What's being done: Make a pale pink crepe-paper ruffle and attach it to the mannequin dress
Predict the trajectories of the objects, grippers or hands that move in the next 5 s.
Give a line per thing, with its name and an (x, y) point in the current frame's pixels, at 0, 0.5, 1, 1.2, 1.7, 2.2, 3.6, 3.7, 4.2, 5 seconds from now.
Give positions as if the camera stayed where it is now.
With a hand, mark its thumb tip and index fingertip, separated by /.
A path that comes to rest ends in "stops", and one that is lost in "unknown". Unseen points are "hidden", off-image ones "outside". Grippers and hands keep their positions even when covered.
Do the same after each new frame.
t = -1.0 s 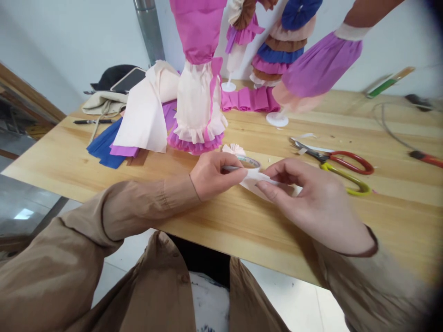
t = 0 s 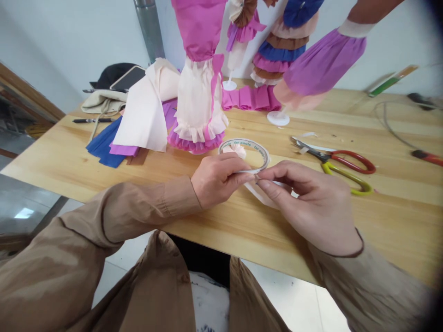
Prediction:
white double-sided tape roll: (244, 156) (245, 156) (246, 156) (246, 156) (264, 148) (264, 146) (252, 161) (252, 160) (246, 156) (245, 156)
pale pink crepe-paper strip: (259, 190) (259, 191) (259, 190) (260, 191) (272, 183) (273, 182) (260, 192) (260, 191) (259, 183) (258, 186)
left hand: (257, 176)/(249, 179) (258, 177)/(249, 177) (258, 178)/(251, 178) (258, 178)/(252, 178) (259, 165)/(248, 155) (266, 184)/(251, 187) (260, 183)/(256, 176) (255, 182)/(250, 182) (248, 174)/(241, 180) (249, 175)/(241, 181)
right hand: (259, 178)/(258, 183) (260, 178)/(261, 182) (260, 176)/(267, 181) (261, 176)/(261, 167) (272, 167)/(273, 170) (272, 166)/(275, 168) (262, 178)/(259, 179) (261, 178)/(258, 178) (264, 175)/(271, 173) (261, 179)/(258, 184)

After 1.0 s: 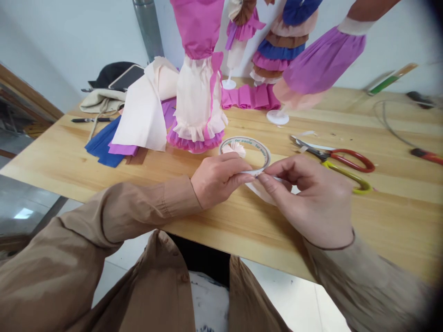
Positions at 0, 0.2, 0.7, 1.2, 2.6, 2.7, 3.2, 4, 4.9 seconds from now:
white double-sided tape roll: (245, 155) (245, 155) (263, 146) (264, 145) (252, 160) (251, 159) (245, 155) (245, 155) (251, 157)
pale pink crepe-paper strip: (259, 189) (259, 190) (271, 182) (273, 181) (260, 191) (259, 190) (258, 182) stops
left hand: (257, 177)/(250, 178) (258, 177)/(252, 177) (258, 164)/(248, 154) (266, 182)/(251, 186) (259, 182)/(255, 175) (255, 181)/(250, 181) (247, 173)/(241, 179) (249, 174)/(240, 180) (250, 178)/(240, 181)
right hand: (259, 175)/(266, 180) (260, 175)/(260, 166) (271, 166)/(272, 169) (272, 165)/(274, 167) (261, 177)/(258, 178) (260, 177)/(258, 177) (263, 174)/(271, 172) (260, 178)/(258, 183) (261, 177)/(267, 168)

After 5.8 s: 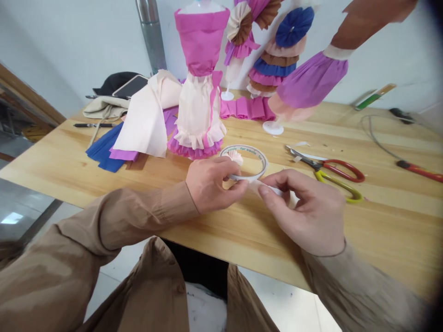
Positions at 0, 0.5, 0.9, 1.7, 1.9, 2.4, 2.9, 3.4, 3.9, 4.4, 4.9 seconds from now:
white double-sided tape roll: (244, 162) (244, 163) (245, 165) (263, 153) (254, 158) (255, 157) (252, 164) (247, 164) (244, 160) (245, 161) (247, 163)
pale pink crepe-paper strip: (258, 189) (257, 191) (258, 192) (271, 182) (268, 185) (263, 183) (264, 193) (260, 191) stops
left hand: (244, 180)/(234, 186) (247, 182)/(236, 187) (247, 182)/(238, 186) (258, 169)/(244, 163) (266, 191)/(264, 184) (261, 197)/(256, 196) (263, 188)/(257, 168) (254, 186)/(245, 189) (255, 182)/(245, 187) (255, 183)/(246, 187) (258, 187)/(248, 188)
right hand: (261, 186)/(262, 194) (257, 185)/(265, 193) (258, 183)/(268, 193) (274, 171)/(274, 171) (269, 175)/(266, 176) (269, 175)/(266, 173) (261, 185)/(258, 186) (260, 185)/(255, 170) (267, 182)/(270, 185) (262, 186)/(261, 187) (262, 184)/(267, 189)

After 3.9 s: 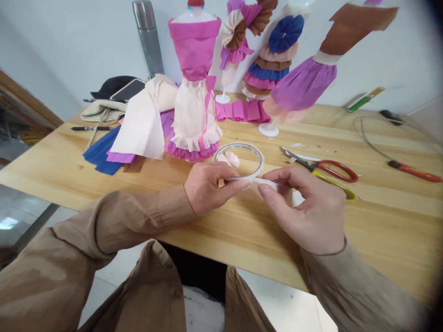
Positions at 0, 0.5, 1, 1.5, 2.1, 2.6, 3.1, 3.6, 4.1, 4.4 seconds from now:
white double-sided tape roll: (239, 161) (241, 161) (242, 164) (242, 166) (240, 165) (242, 165) (242, 167) (265, 148) (254, 151) (249, 157)
pale pink crepe-paper strip: (255, 187) (256, 189) (257, 189) (257, 192) (258, 192) (258, 194) (259, 195) (267, 171) (256, 177) (252, 181)
left hand: (250, 182)/(240, 187) (250, 183)/(241, 187) (253, 187)/(244, 188) (254, 190)/(241, 196) (250, 184)/(237, 190) (252, 186)/(239, 192) (253, 190)/(240, 195) (255, 173)/(241, 169) (263, 202)/(250, 194) (263, 181)/(252, 181)
right hand: (261, 182)/(265, 186) (257, 186)/(256, 187) (257, 184)/(262, 189) (256, 186)/(265, 194) (261, 185)/(265, 192) (260, 185)/(261, 190) (259, 185)/(261, 182) (275, 169)/(275, 168) (264, 173)/(261, 171) (260, 176)/(255, 174)

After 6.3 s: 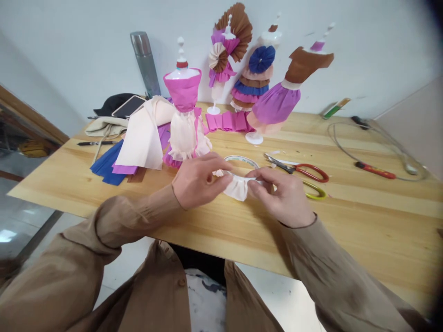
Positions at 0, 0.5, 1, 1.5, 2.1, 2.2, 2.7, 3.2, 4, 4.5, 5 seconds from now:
white double-sided tape roll: (242, 168) (244, 169) (245, 175) (247, 169) (246, 170) (246, 169) (247, 173) (250, 180) (241, 184) (245, 184) (248, 183)
pale pink crepe-paper strip: (238, 188) (241, 191) (249, 193) (250, 190) (249, 190) (249, 190) (249, 192) (253, 201) (254, 208) stops
left hand: (233, 176)/(234, 171) (244, 180)/(231, 193) (247, 180)/(231, 190) (248, 177)/(234, 189) (249, 178)/(237, 190) (250, 179)/(237, 190) (252, 183)/(236, 195) (251, 193)/(243, 198) (249, 199)/(233, 201) (255, 203)/(237, 202) (259, 203)/(239, 201)
right hand: (251, 182)/(247, 184) (252, 186)/(251, 172) (257, 189)/(262, 197) (258, 188)/(258, 193) (257, 187)/(259, 190) (256, 186)/(259, 191) (251, 187)/(255, 186) (258, 196)/(251, 184) (261, 202)/(261, 198) (256, 202)/(253, 208) (257, 200)/(257, 207)

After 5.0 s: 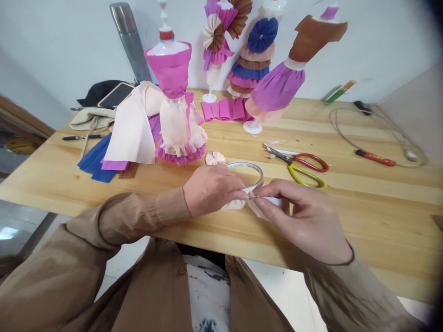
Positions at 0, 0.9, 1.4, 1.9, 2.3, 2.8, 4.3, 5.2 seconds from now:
white double-sided tape roll: (244, 177) (243, 179) (245, 160) (246, 159) (245, 160) (240, 160) (243, 159) (249, 155)
pale pink crepe-paper strip: (252, 203) (250, 205) (252, 177) (244, 180) (242, 179) (240, 179) (234, 175) (239, 171)
left hand: (256, 199)/(236, 196) (248, 197)/(230, 196) (243, 191)/(235, 176) (257, 202)/(247, 192) (254, 182)/(242, 184) (255, 190)/(242, 185) (249, 189)/(236, 198) (254, 182)/(237, 186)
right hand: (254, 195)/(255, 202) (248, 194)/(250, 186) (257, 176)/(259, 178) (253, 178)/(253, 176) (251, 179)/(250, 178) (248, 180)/(250, 180) (245, 173)/(248, 175) (252, 171)/(253, 175)

